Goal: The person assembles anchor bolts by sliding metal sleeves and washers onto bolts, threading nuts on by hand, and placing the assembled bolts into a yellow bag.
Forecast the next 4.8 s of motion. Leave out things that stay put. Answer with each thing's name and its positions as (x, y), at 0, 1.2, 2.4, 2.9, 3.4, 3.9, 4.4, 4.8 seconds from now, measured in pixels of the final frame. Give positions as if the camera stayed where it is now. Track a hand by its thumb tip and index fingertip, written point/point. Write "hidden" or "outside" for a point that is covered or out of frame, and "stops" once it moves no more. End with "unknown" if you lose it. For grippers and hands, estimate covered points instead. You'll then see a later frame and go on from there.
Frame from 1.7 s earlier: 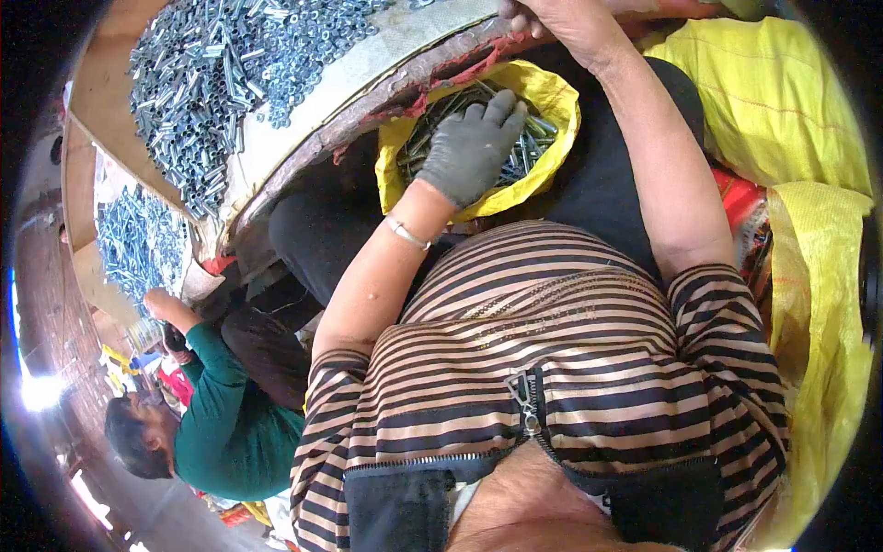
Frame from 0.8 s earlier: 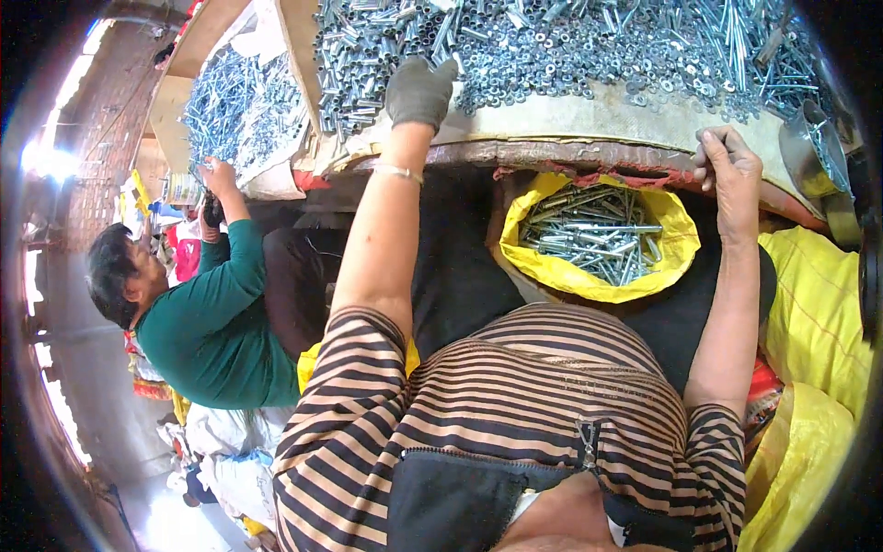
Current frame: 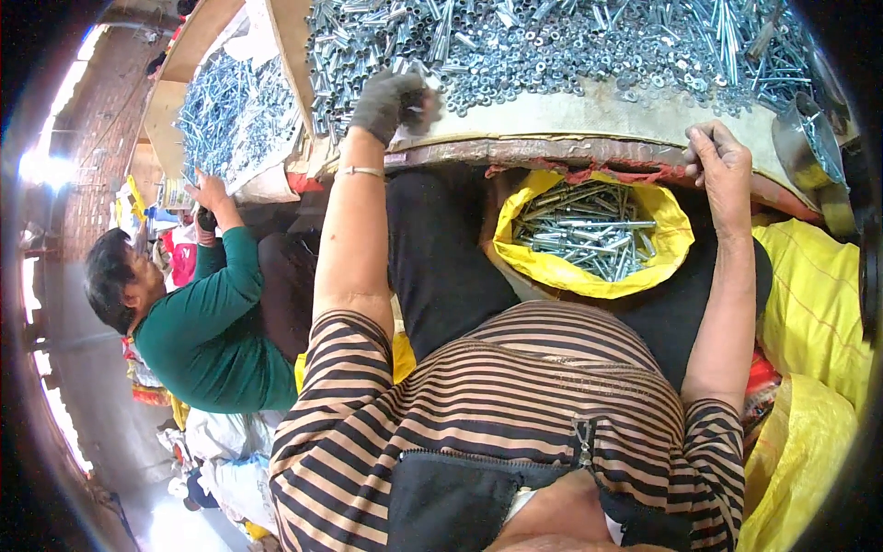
bunch of metal sleeves: (418, 105) (414, 79) (528, 90) (472, 94) (437, 95) (428, 90) (452, 96) (533, 116)
long steel bolt: hidden hidden hidden hidden hidden outside (531, 77) (599, 123)
left hand: (418, 78)/(421, 81) (413, 64)/(418, 63) (547, 109)/(551, 99) (467, 76)/(475, 72) (413, 81)/(432, 71) (409, 78)/(423, 72) (425, 71)/(448, 63) (554, 128)/(554, 112)
right hand: (693, 131)/(687, 141) (690, 133)/(687, 145) (536, 75)/(535, 61) (480, 88)/(499, 87) (472, 40)/(462, 34) outside (556, 112)/(554, 103) (641, 155)/(641, 145)

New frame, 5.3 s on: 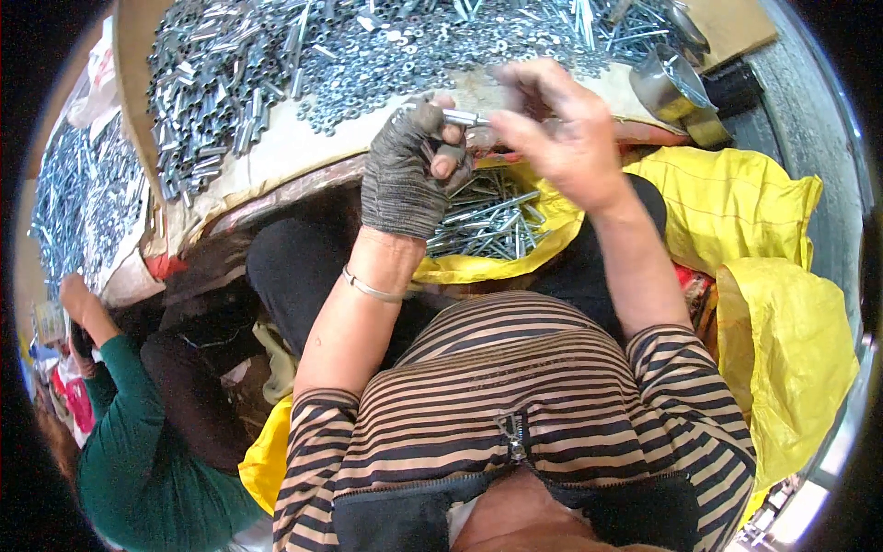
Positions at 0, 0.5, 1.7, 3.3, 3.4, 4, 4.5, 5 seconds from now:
bunch of metal sleeves: (441, 135) (455, 137) (444, 125) (447, 133) (446, 134) (477, 164) (472, 149) (472, 147)
long steel bolt: (469, 120) (434, 86) (440, 73) (463, 82) (463, 85) (516, 120) (523, 111) (387, 66)
small hex nut: hidden hidden hidden hidden hidden (538, 77) (561, 86) hidden
flat metal washer: hidden hidden (450, 113) (460, 114) (460, 115) (497, 152) (489, 132) (487, 131)
left hand: (421, 109)/(446, 109) (484, 136)/(481, 133) (470, 126)/(472, 117) (478, 146)/(478, 142) (476, 143)/(475, 141) (501, 185)/(505, 174) (479, 156)/(475, 135) (427, 113)/(418, 112)
right hand: (488, 122)/(501, 81) (515, 55)/(511, 52) (533, 103)/(543, 97) (503, 61)/(503, 50) (505, 65)/(502, 55) (550, 78)/(538, 69) (544, 101)/(547, 59) (498, 98)/(445, 106)

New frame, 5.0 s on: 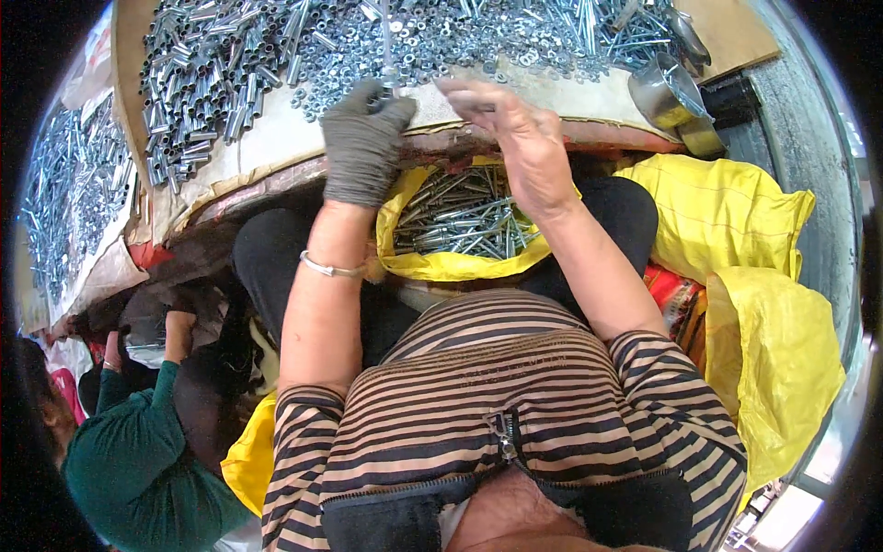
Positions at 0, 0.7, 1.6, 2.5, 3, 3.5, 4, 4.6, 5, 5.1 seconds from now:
bunch of metal sleeves: (470, 142) (470, 140) (481, 177) (413, 128) (398, 114) (393, 126) (419, 130) (449, 135) stops
long steel bolt: (388, 55) (516, 103) (549, 156) hidden hidden hidden hidden hidden hidden hidden
long steel bolt: hidden hidden hidden hidden (499, 93) (455, 132) (437, 101) (418, 68) (429, 74) (425, 76)
left hand: (425, 105)/(416, 104) (477, 148)/(461, 130) (508, 201)/(505, 181) (429, 89)/(429, 102) (386, 81)/(412, 70) (380, 91)/(402, 79) (453, 125)/(462, 129) (453, 115)/(460, 116) (450, 101)/(456, 118) (446, 97)/(452, 116)
right hand: (502, 94)/(446, 99) (500, 84)/(494, 95) (517, 156)/(533, 178) outside (516, 61)/(525, 58) (491, 152)/(484, 146) (399, 96)/(413, 67) (539, 60)/(531, 53) (519, 80)/(526, 76) (519, 78)/(529, 76)

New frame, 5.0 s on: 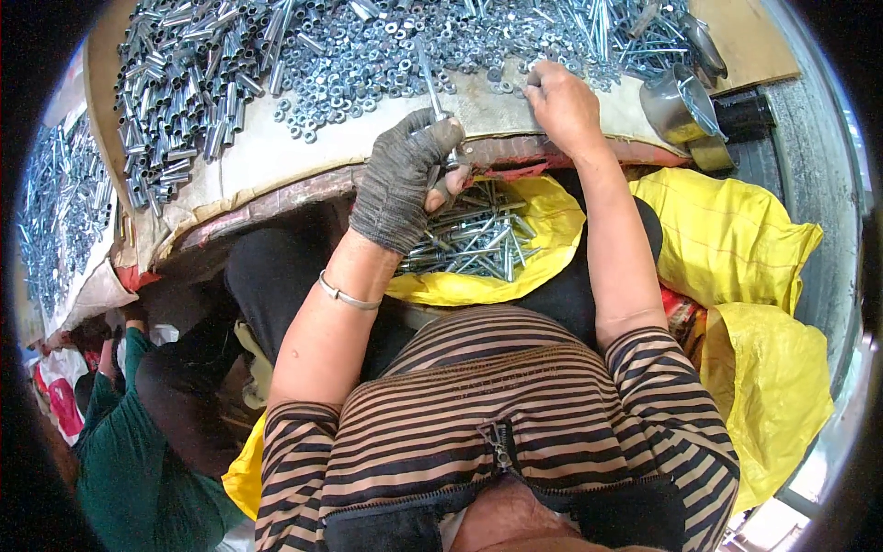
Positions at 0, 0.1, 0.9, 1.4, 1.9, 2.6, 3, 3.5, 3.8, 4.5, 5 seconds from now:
bunch of metal sleeves: (448, 157) (445, 157) (471, 176) (468, 168) (465, 159) hidden hidden hidden (504, 242) (398, 128) (398, 133)
long steel bolt: (430, 87) (427, 88) (510, 143) (504, 117) (501, 112) (526, 71) (492, 46) (555, 122) (562, 252) hidden hidden
flat metal washer: (533, 80) (532, 81) (549, 108) (513, 127) (481, 145) hidden hidden hidden hidden hidden hidden
left hand: (454, 120)/(459, 136) (450, 115)/(455, 133) (480, 186)/(467, 171) (478, 172)/(464, 153) (485, 170)/(468, 160) (496, 126)/(488, 109) (484, 122)/(480, 108) (506, 170)/(501, 163) (527, 283)/(523, 259) (395, 96)/(418, 97) (390, 94)/(423, 95)
right hand: (527, 88)/(535, 84) (528, 86)/(538, 83) (558, 102)/(556, 101) (549, 70)/(528, 72) (537, 65)/(535, 64) (520, 71)/(444, 80) (582, 59)/(534, 59) (551, 97)/(543, 114) (564, 241)/(562, 251) (486, 19)/(499, 21) (567, 71)/(567, 76)

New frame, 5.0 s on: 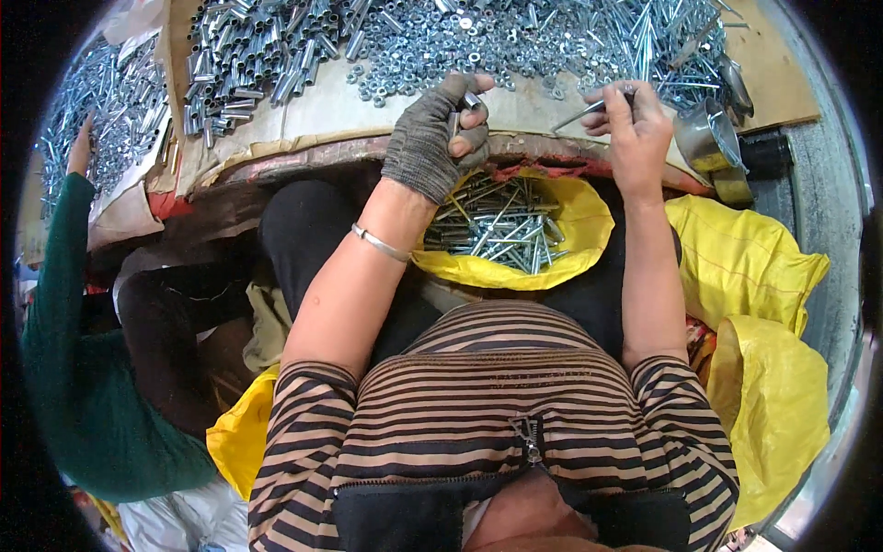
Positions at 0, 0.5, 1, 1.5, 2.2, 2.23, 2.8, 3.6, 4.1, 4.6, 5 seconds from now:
bunch of metal sleeves: (459, 115) (486, 138) (504, 135) (498, 164) (678, 92) (688, 90) (523, 149) (501, 156) (511, 162) (508, 164) (516, 169)
long steel bolt: (586, 112) (596, 116) (605, 125) (623, 135) (612, 164) (615, 164) (612, 167) (613, 149) (610, 153) (611, 136) (607, 138)
left hand: (460, 78)/(486, 85) (490, 105)/(499, 113) (524, 150)/(529, 134) (516, 123)/(547, 139) (694, 108)/(698, 103) (699, 101)/(704, 98) (529, 100)/(552, 119) (521, 154)/(523, 112) (525, 144)/(535, 116) (527, 128)/(545, 121) (540, 146)/(548, 153)
right hand: (613, 85)/(611, 90) (670, 123)/(650, 108) (680, 122)/(660, 107) (679, 123)/(657, 111) (644, 142)/(631, 144) (646, 144)/(633, 145) (652, 147)/(640, 146) (698, 136)/(669, 122) (681, 143)/(654, 133) (690, 142)/(666, 132) (687, 136)/(663, 128)

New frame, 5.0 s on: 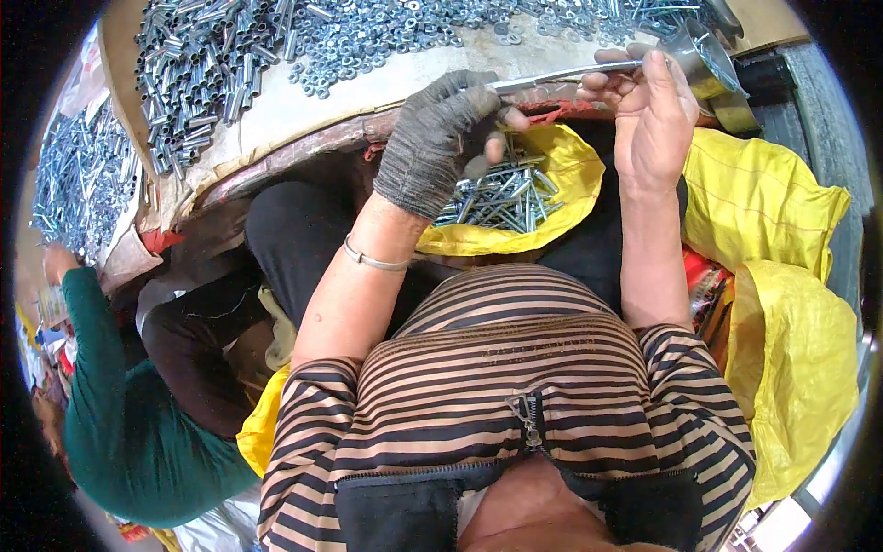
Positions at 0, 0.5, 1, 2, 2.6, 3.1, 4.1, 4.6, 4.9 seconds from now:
bunch of metal sleeves: (472, 127) (482, 125) (493, 124) (454, 117) (451, 105) (464, 107) hidden hidden hidden
long steel bolt: (568, 73) (550, 99) (589, 71) (428, 76) (423, 50) (435, 50) (520, 91) (504, 52) (469, 39)
flat metal washer: hidden hidden hidden hidden (544, 67) (547, 64) (549, 57) (491, 90) (469, 77)
left hand: (490, 97)/(506, 103) (543, 162)/(527, 157) (494, 123)/(504, 125) (444, 80)/(459, 99) (451, 67)/(461, 92) (464, 72)/(468, 100) (491, 136)/(478, 126) (496, 115)/(482, 110) (482, 104)/(469, 99)
right hand: (665, 57)/(635, 52) (567, 31)/(557, 44) (655, 22)/(624, 21) (470, 107)/(483, 120) (548, 25)/(545, 19) (545, 46)/(554, 43) (562, 41)/(552, 44) (523, 7)/(521, 13) (504, 20)/(518, 13)

